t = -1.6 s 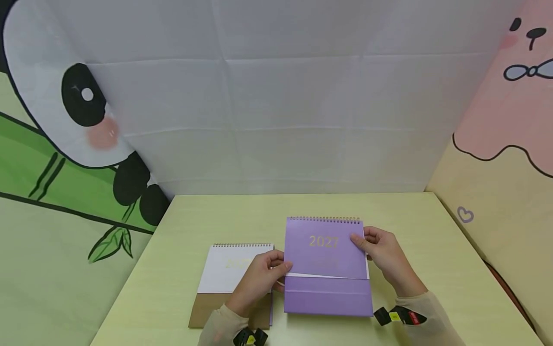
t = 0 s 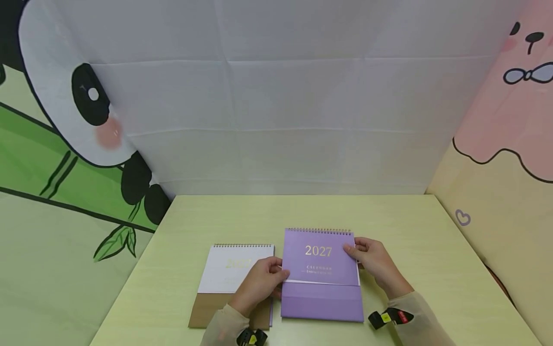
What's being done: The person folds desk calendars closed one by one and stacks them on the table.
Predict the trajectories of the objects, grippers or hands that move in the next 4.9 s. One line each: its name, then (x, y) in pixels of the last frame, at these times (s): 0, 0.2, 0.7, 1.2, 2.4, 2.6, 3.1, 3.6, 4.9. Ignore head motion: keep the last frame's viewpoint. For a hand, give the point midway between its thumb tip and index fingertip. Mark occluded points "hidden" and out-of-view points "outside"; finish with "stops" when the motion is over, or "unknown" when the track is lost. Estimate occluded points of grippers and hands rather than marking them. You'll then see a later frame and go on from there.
left hand: (282, 269) (281, 270) (280, 267) (282, 262) (286, 250) (291, 244) (304, 255) (308, 265) (309, 275)
right hand: (337, 244) (337, 243) (339, 245) (340, 246) (337, 242) (328, 242) (312, 257) (308, 267) unknown

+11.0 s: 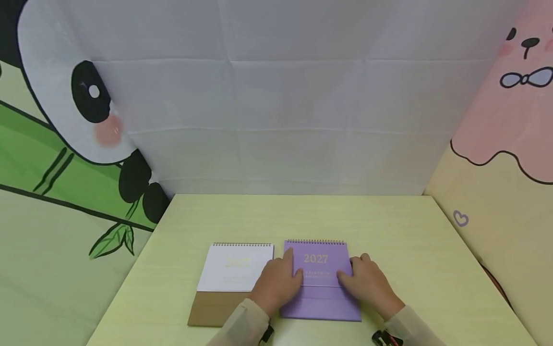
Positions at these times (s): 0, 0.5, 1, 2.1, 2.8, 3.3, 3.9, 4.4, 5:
purple 2027 desk calendar: (319, 279) (319, 278) (321, 276) (320, 272) (312, 268) (300, 267) (286, 266) (278, 267) (268, 269)
left hand: (287, 257) (288, 257) (288, 259) (287, 258) (279, 253) (267, 251) (255, 248) (246, 248) (237, 249)
right hand: (336, 266) (337, 265) (339, 263) (341, 253) (333, 250) (323, 248) (311, 250) (301, 251) (293, 252)

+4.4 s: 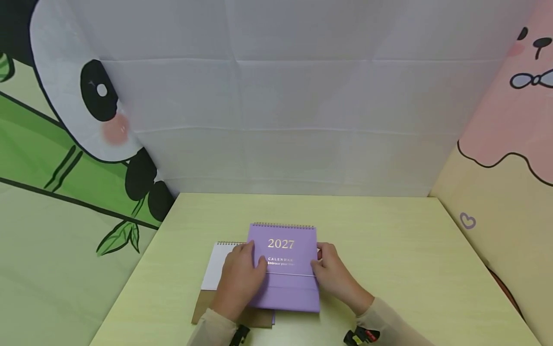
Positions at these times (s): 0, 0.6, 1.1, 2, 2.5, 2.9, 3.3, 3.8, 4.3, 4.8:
purple 2027 desk calendar: (281, 267) (271, 269) (263, 270) (250, 275) (246, 277) (245, 279) (243, 280) (242, 280) stops
left hand: (249, 247) (240, 248) (233, 249) (221, 253) (219, 255) (219, 256) (219, 258) (215, 258) (212, 258) (211, 259)
right hand: (305, 252) (296, 253) (288, 258) (275, 262) (268, 266) (267, 270) stops

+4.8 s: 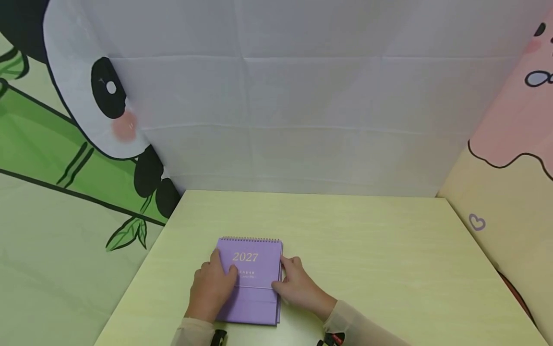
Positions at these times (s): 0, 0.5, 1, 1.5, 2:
purple 2027 desk calendar: (245, 280) (245, 280) (256, 274) (269, 268) hidden
left hand: (217, 257) (216, 252) (227, 249) (238, 245) unknown
right hand: (270, 267) (270, 266) (279, 260) (289, 255) unknown

